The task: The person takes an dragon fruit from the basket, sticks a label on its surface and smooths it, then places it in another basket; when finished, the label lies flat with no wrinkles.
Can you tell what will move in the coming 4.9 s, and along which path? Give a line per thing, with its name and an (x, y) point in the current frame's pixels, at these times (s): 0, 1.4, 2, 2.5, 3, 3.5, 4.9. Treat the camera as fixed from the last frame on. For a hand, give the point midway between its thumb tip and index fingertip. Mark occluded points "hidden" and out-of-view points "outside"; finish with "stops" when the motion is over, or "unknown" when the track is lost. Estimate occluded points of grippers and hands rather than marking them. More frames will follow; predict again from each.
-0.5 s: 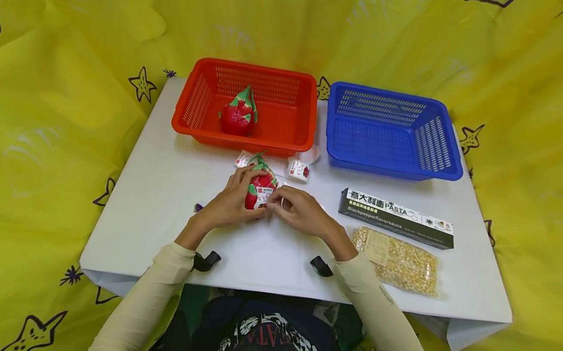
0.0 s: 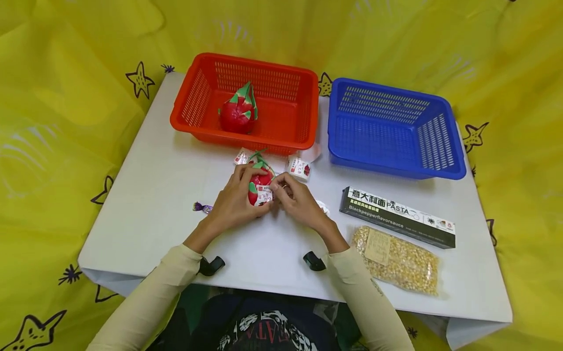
red dragon fruit with green tips: (259, 185) (259, 189) (259, 191) (253, 188) (263, 195) (337, 211) (354, 137)
white fruit label sticker: (264, 195) (263, 203) (266, 200) (255, 195) (281, 207) (312, 220) hidden
left hand: (272, 188) (271, 184) (272, 192) (250, 169) (256, 155) (337, 142) (345, 124)
right hand: (276, 188) (276, 194) (278, 201) (251, 185) (262, 194) (334, 207) (354, 134)

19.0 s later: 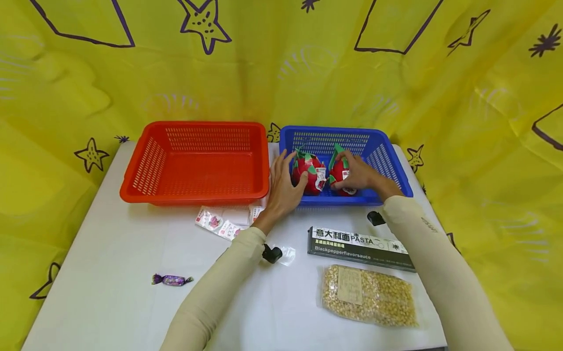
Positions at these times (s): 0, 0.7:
white fruit label sticker: (347, 178) (344, 191)
left hand: (306, 162) (314, 177)
right hand: (339, 173) (331, 157)

